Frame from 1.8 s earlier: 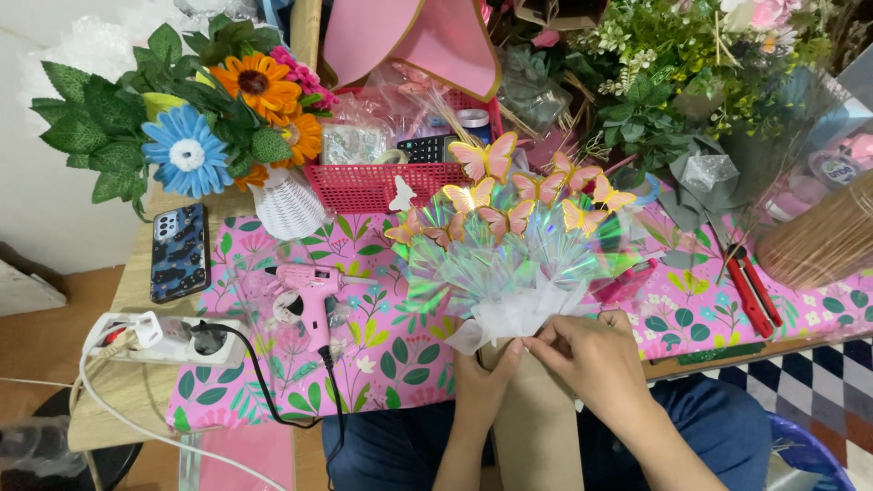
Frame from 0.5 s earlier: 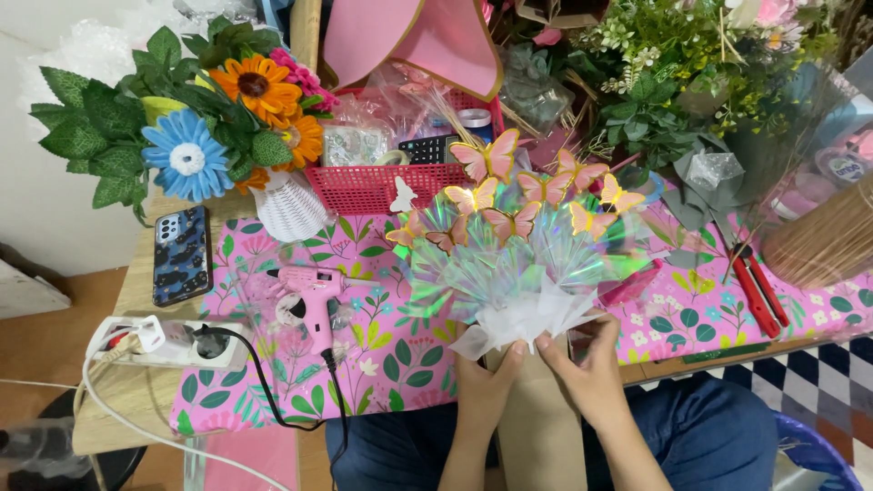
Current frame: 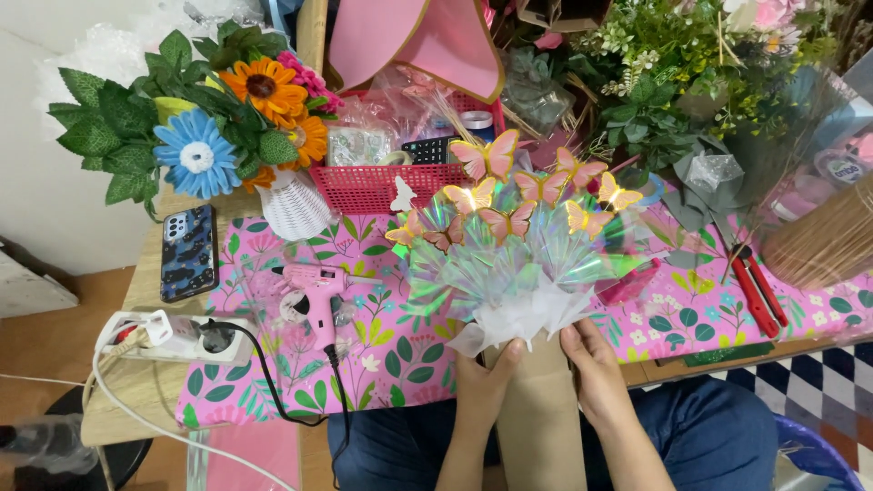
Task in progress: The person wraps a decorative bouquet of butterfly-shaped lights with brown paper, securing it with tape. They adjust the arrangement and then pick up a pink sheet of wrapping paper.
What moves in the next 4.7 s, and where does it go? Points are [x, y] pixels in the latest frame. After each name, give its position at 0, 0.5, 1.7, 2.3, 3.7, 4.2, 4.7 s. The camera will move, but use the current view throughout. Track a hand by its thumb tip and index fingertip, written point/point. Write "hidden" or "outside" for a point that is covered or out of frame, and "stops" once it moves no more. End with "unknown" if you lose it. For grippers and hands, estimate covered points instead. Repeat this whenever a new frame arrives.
butterfly bouquet with iridescent wrap and cardboard base: [520, 273] [510, 271] [518, 280] [515, 282] [516, 302] [424, 258] [410, 254]
left hand: [518, 340]/[498, 314] [512, 343]/[494, 318] [507, 342]/[486, 330] [514, 354]/[491, 326] [513, 379]/[461, 323] [447, 333]/[424, 315] [436, 335]/[415, 317]
right hand: [565, 330]/[555, 308] [579, 314]/[576, 301] [548, 339]/[572, 329] [537, 348]/[566, 341] [539, 387]/[573, 341] [536, 284]/[538, 262] [518, 170]/[518, 157]

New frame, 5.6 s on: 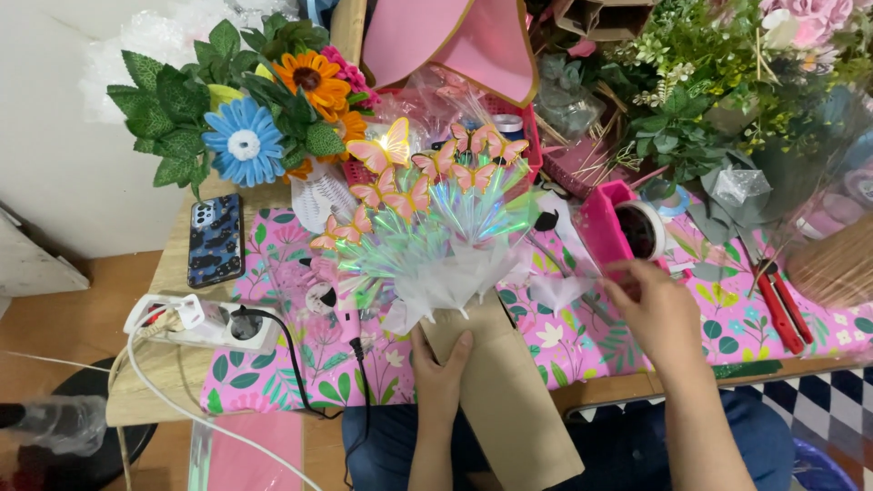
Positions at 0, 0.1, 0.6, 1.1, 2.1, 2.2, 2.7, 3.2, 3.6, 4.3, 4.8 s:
butterfly bouquet with iridescent wrap and cardboard base: [443, 255] [447, 255] [473, 271] [524, 287] [548, 299] [548, 298] [554, 299] [542, 288] [548, 290] [540, 297] [540, 299]
folded white tissue piece: [559, 291] [561, 292] [609, 288] [533, 321] [557, 349] [557, 346] [559, 348] [549, 332] [560, 337] [540, 351] [536, 345]
left hand: [467, 334]/[440, 311] [470, 333]/[444, 311] [489, 347]/[448, 314] [526, 363]/[489, 321] [539, 375]/[511, 324] [542, 375]/[515, 324] [545, 373]/[523, 322] [532, 369]/[492, 323] [538, 371]/[501, 322] [532, 379]/[506, 334] [529, 372]/[509, 341]
right hand: [604, 287]/[607, 271] [584, 309]/[599, 304] [609, 319]/[612, 321] [533, 361]/[534, 360] [547, 387]/[554, 421] [549, 378]/[556, 417] [550, 378]/[562, 427] [543, 361]/[562, 418] [568, 360]/[562, 341] [534, 367]/[555, 365] [696, 274]/[690, 263]

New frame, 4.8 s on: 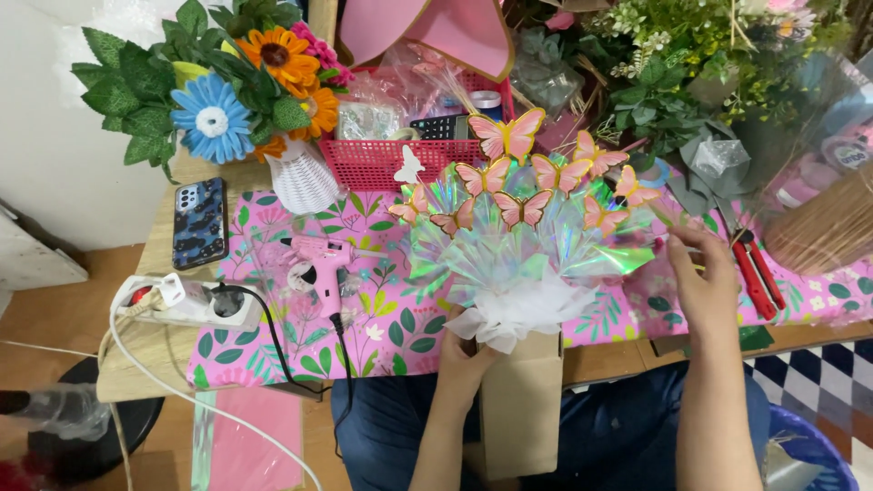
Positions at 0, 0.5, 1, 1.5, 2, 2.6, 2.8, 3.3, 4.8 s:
butterfly bouquet with iridescent wrap and cardboard base: [518, 269] [503, 256] [497, 264] [499, 260] [498, 260] [501, 258] stops
strip of clear tape: hidden [634, 219] [636, 263] stops
left hand: [508, 339]/[490, 311] [498, 323]/[470, 287] [499, 327]/[469, 296] [496, 321]/[470, 293] stops
right hand: [673, 240]/[669, 230] [642, 229]/[643, 245] [656, 276]/[662, 287] [648, 272]/[655, 284] [657, 264]/[660, 272] [648, 269]/[653, 281] [646, 269]/[651, 277] [640, 271]/[648, 282] [655, 270]/[656, 274]

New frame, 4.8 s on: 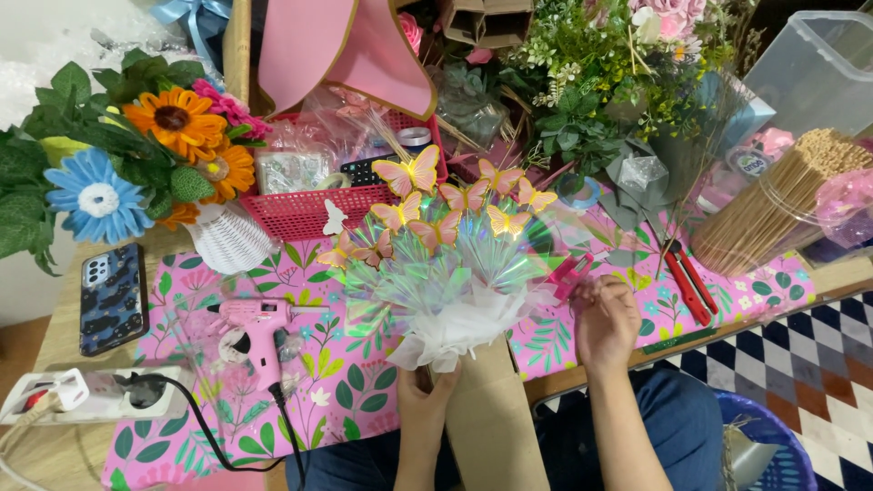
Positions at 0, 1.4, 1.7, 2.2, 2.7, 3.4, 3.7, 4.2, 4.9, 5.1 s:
strip of clear tape: [580, 284] [460, 368] [462, 364] hidden hidden hidden hidden hidden hidden hidden
left hand: [456, 363]/[423, 332] [458, 363]/[430, 329] [457, 363]/[431, 330] [458, 361]/[432, 328] [458, 364]/[433, 329] [458, 365]/[433, 327] [462, 373]/[433, 328] [466, 364]/[429, 325] [455, 352]/[410, 320] [450, 351]/[409, 319]
right hand: [600, 292]/[601, 297] [470, 374]/[456, 364] [472, 366]/[478, 350] [471, 361]/[478, 351] [474, 360]/[483, 347] [473, 356]/[486, 344] [473, 353]/[486, 340] [476, 349]/[488, 338] [467, 350]/[469, 344] [463, 348]/[462, 347]

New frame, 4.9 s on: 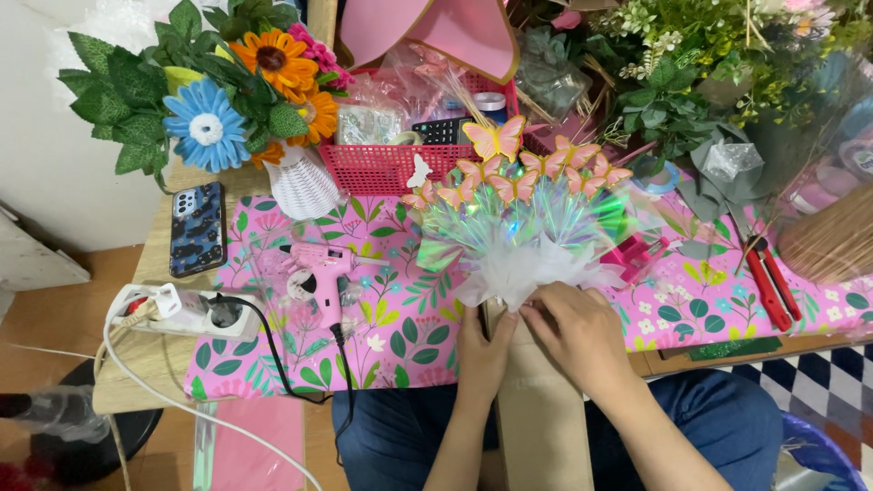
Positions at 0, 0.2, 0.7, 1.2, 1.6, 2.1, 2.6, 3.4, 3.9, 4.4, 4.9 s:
butterfly bouquet with iridescent wrap and cardboard base: [527, 252] [526, 252] [526, 254] [525, 261] [524, 266] [517, 266] [489, 261] [502, 258] [497, 254] [500, 257] [508, 275]
folded white tissue piece: hidden hidden hidden hidden hidden hidden [595, 272] [594, 309] [529, 286] [512, 288] [525, 316]
left hand: [515, 311]/[471, 277] [510, 309]/[470, 276] [512, 303]/[474, 273] [514, 326]/[493, 291] [517, 333]/[498, 296] [511, 337]/[478, 299] [485, 324]/[460, 297] [495, 318]/[459, 284] [505, 310]/[455, 276] [525, 316]/[460, 277] [520, 334]/[491, 307]
right hand: [529, 310]/[532, 304] [527, 307]/[526, 306] [528, 312]/[529, 305] [536, 323]/[557, 317] [536, 327]/[558, 336] [531, 323]/[539, 321] [609, 306]/[610, 293] [622, 325]/[618, 312] [571, 286]/[549, 295] [556, 287]/[536, 289] [531, 349]/[547, 349]

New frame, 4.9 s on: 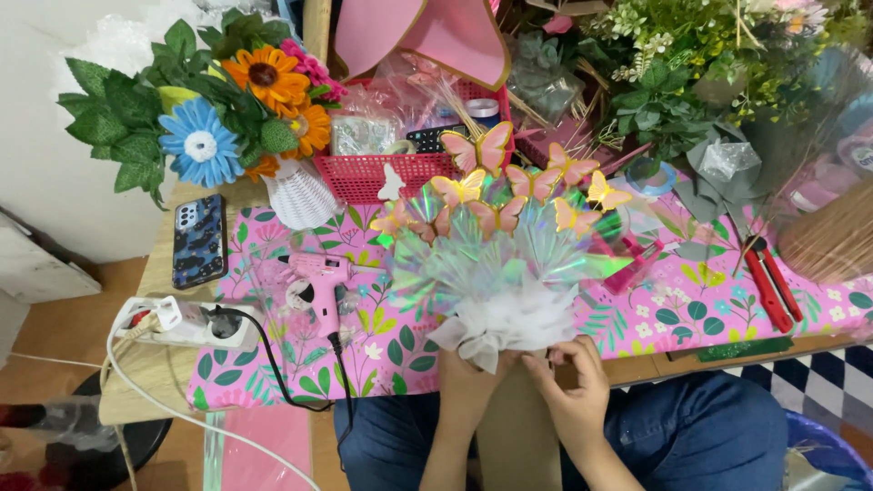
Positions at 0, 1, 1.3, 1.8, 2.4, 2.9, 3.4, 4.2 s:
butterfly bouquet with iridescent wrap and cardboard base: [507, 284] [508, 289] [503, 291] [509, 288] [507, 278] [496, 259] [500, 260] [507, 257]
strip of clear tape: hidden hidden hidden hidden hidden [627, 221] [644, 254] [645, 274]
left hand: [520, 344]/[490, 316] [522, 349]/[492, 318] [523, 352]/[492, 320] [519, 354]/[485, 321] [519, 345]/[488, 320] [517, 321]/[479, 294] [519, 322]/[486, 294] [527, 320]/[484, 284]
right hand: [532, 358]/[548, 358] [534, 359]/[557, 342] [535, 358]/[566, 330] [540, 350]/[577, 315] [700, 254]/[711, 246] [630, 228]/[639, 248] [671, 266]/[680, 285] [663, 274]/[665, 296]

